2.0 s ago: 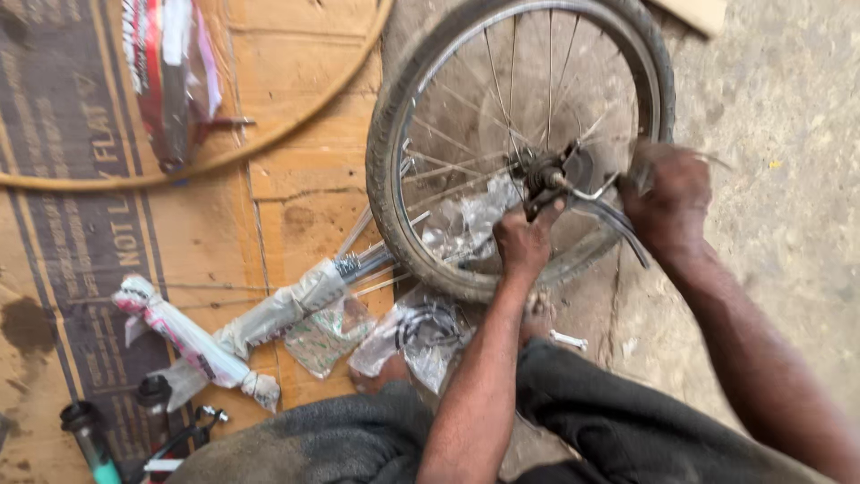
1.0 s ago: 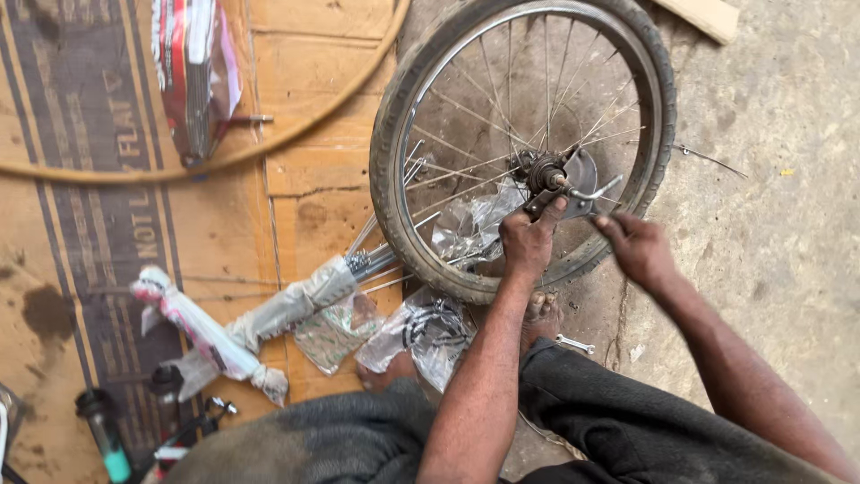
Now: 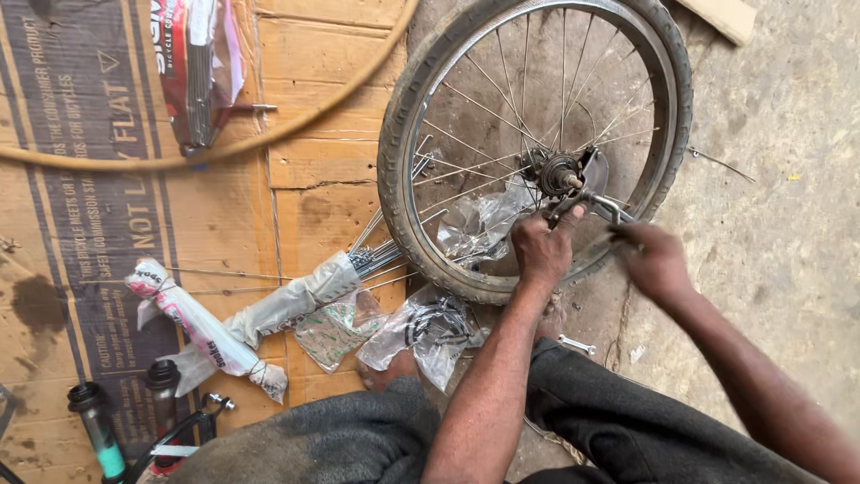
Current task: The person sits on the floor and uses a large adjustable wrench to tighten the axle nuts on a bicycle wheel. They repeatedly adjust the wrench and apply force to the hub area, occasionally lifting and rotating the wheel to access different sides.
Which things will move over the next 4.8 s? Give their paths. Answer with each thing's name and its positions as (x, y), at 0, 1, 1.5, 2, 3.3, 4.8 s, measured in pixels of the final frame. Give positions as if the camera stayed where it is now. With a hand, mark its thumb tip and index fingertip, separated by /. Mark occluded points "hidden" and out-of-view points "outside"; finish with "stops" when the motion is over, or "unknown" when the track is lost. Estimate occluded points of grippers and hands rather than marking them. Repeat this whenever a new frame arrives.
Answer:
bicycle wheel with worn tire: (535, 142) (534, 143) (536, 143) (537, 142) (531, 138) (524, 129)
large long-handled adjustable wrench: (605, 211) (611, 211) (609, 203) (608, 206) (601, 192) (584, 172)
left hand: (577, 208)/(563, 240) (576, 207)/(568, 221) (582, 205)/(574, 220) (580, 208)/(571, 226) (572, 200)/(558, 230) (573, 191)/(554, 202)
right hand: (615, 248)/(608, 235) (619, 236)/(631, 212) (618, 222)/(627, 200) (619, 227)/(627, 208) (611, 213)/(615, 187) (584, 149)/(590, 143)

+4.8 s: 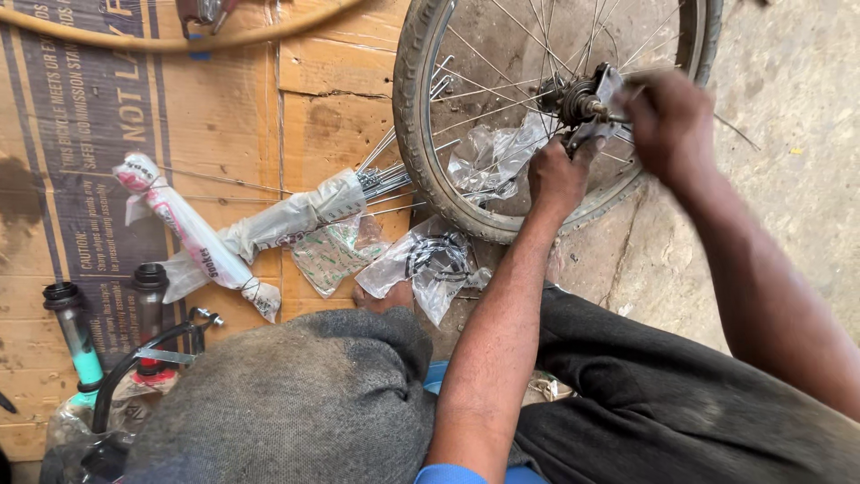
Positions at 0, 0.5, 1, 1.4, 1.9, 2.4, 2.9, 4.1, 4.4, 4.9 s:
bicycle wheel with worn tire: (558, 74) (550, 64) (552, 70) (543, 72) (546, 66) (573, 69) (584, 68) (539, 54) (589, 37) (584, 13)
large long-handled adjustable wrench: (618, 121) (628, 119) (615, 118) (626, 130) (604, 120) (633, 123) (623, 121) (591, 113) (617, 109) (605, 131)
left hand: (603, 142)/(579, 156) (601, 137)/(579, 143) (598, 144)/(576, 149) (588, 141)/(571, 148) (582, 146)/(566, 150) (523, 170)/(512, 175) (423, 164)/(427, 158) (402, 114)/(378, 114) (431, 66)/(370, 32) (462, 108)/(413, 86)
right hand: (625, 93)/(631, 88) (612, 145)/(612, 145) (636, 91)/(626, 103) (592, 157)/(585, 165) (591, 146)/(591, 115) (679, 89)/(676, 91) (636, 181)/(649, 176) (640, 161)/(658, 168) (651, 178)/(661, 184) (621, 212)/(607, 206)

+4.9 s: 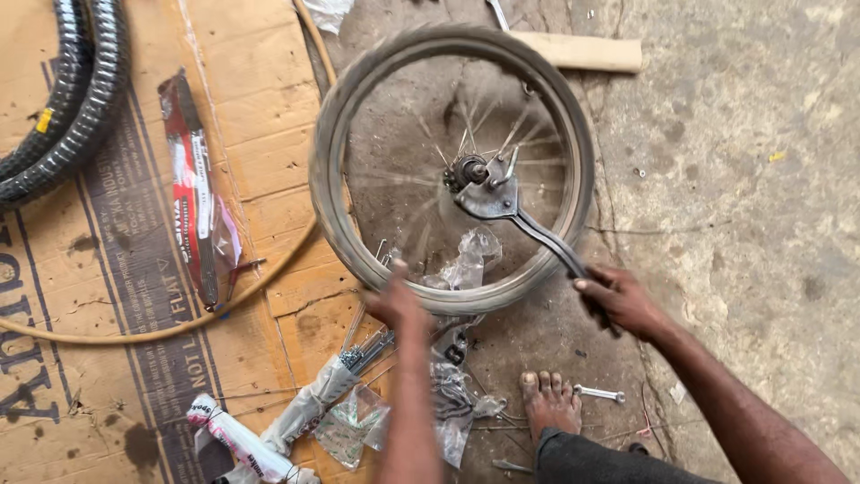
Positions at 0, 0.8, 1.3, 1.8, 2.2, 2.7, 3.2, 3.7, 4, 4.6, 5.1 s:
bicycle wheel with worn tire: (453, 169) (444, 193) (469, 218) (467, 227) (466, 243) (463, 231) (465, 231) (465, 225) (468, 227) (468, 230) (470, 223)
large long-handled adjustable wrench: (528, 226) (579, 273) (661, 322) (766, 346) (575, 290) (544, 291) (549, 282) stops
left hand: (398, 264)/(364, 265) (380, 258)/(358, 265) (463, 325)/(449, 332) (477, 337)/(470, 349) (492, 302)/(499, 309) (492, 284)/(496, 293) (500, 276)/(504, 291) (508, 282)/(507, 292) stops
right hand: (581, 282)/(575, 281) (586, 345)/(594, 338) (654, 368)/(661, 363) (707, 367)/(712, 364) (592, 330)/(614, 339) (562, 326)/(580, 308) (567, 314)/(587, 320) (572, 315)/(587, 312) (570, 314)/(586, 306) (572, 298)/(588, 311) (575, 307)/(598, 327)

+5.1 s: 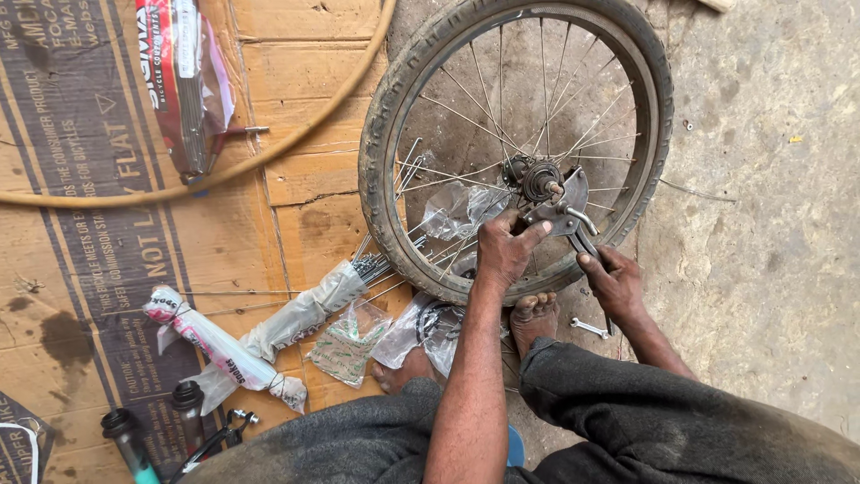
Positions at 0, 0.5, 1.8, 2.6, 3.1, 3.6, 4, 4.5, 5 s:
large long-handled adjustable wrench: (575, 235) (581, 229) (576, 229) (577, 222) (576, 229) (587, 226) (587, 229) (590, 222) (594, 229)
left hand: (548, 226)/(534, 231) (547, 224)/(536, 232) (551, 224)/(539, 238) (547, 220)/(535, 231) (549, 219)/(537, 235) (549, 219)/(547, 226) (553, 225)/(547, 236) (555, 220)/(546, 233) (560, 225)/(553, 223)
right hand: (582, 256)/(591, 276) (591, 248)/(599, 263) (611, 220)/(607, 242) (592, 211)/(581, 225) (575, 252)/(593, 233) (598, 256)/(608, 247) (596, 261)/(609, 247) (605, 247)/(617, 239) (602, 246)/(613, 232)

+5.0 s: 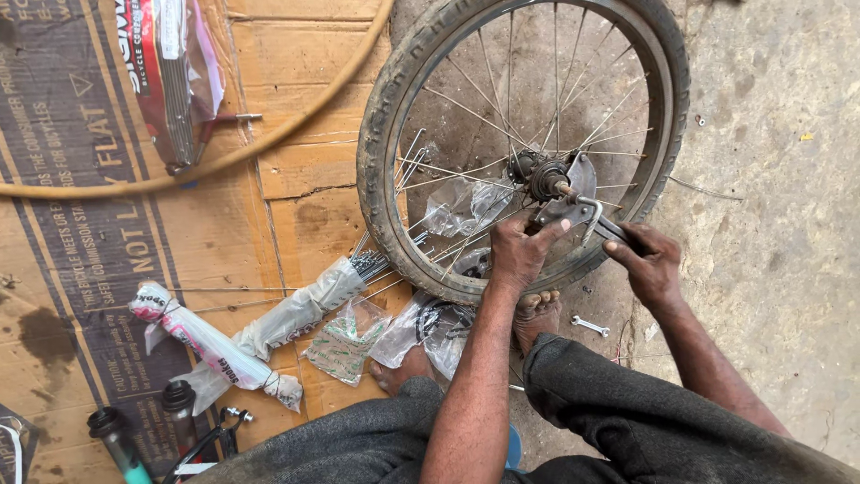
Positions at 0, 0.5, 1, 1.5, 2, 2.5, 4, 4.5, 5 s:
bicycle wheel with worn tire: (523, 140) (520, 139) (524, 137) (522, 132) (522, 135) (515, 133) (510, 137) (502, 131) (497, 133)
large long-handled adjustable wrench: (599, 226) (596, 214) (597, 210) (601, 203) (593, 204) (596, 195) (582, 202) (573, 199) (570, 190)
left hand: (566, 222)/(559, 219) (564, 218)/(554, 221) (565, 216)/(555, 218) (562, 213)/(555, 214) (570, 219)/(551, 210) (565, 208)/(544, 206) (554, 211)/(526, 223) (550, 206)/(529, 224) (546, 208)/(535, 219)
right hand: (606, 244)/(617, 228) (603, 232)/(609, 219) (601, 230)/(608, 217) (618, 224)/(622, 207) (584, 232)/(599, 205) (607, 175)/(615, 168) (591, 221)/(615, 198) (615, 235)/(618, 224) (621, 217)/(629, 212)

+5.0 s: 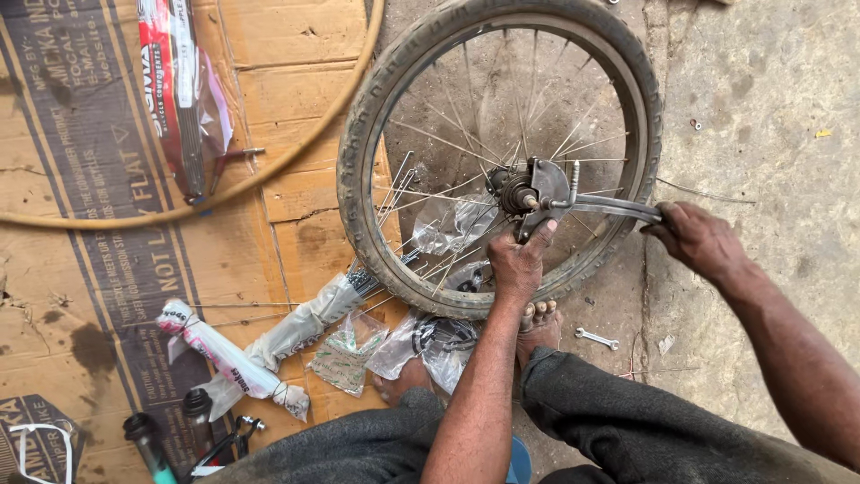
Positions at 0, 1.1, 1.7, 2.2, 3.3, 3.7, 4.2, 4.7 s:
bicycle wheel with worn tire: (500, 155) (489, 168) (493, 152) (494, 161) (472, 168) (484, 144) (503, 153) (502, 153)
large long-handled adjustable wrench: (586, 204) (556, 203) (540, 240) (544, 237) (544, 201) (546, 120) (557, 87) (519, 145)
left hand: (552, 223)/(546, 234) (373, 237)/(316, 205) (517, 217)/(474, 189) (526, 238)/(483, 161) (512, 230)/(447, 162) (526, 209)/(439, 147) (430, 165)/(369, 151) (289, 190)/(318, 159)
right hand: (649, 230)/(659, 224) (611, 248)/(608, 241) (565, 290)/(559, 286) (574, 275)/(575, 282) (603, 210)/(597, 206) (626, 36)/(634, 28) outside outside

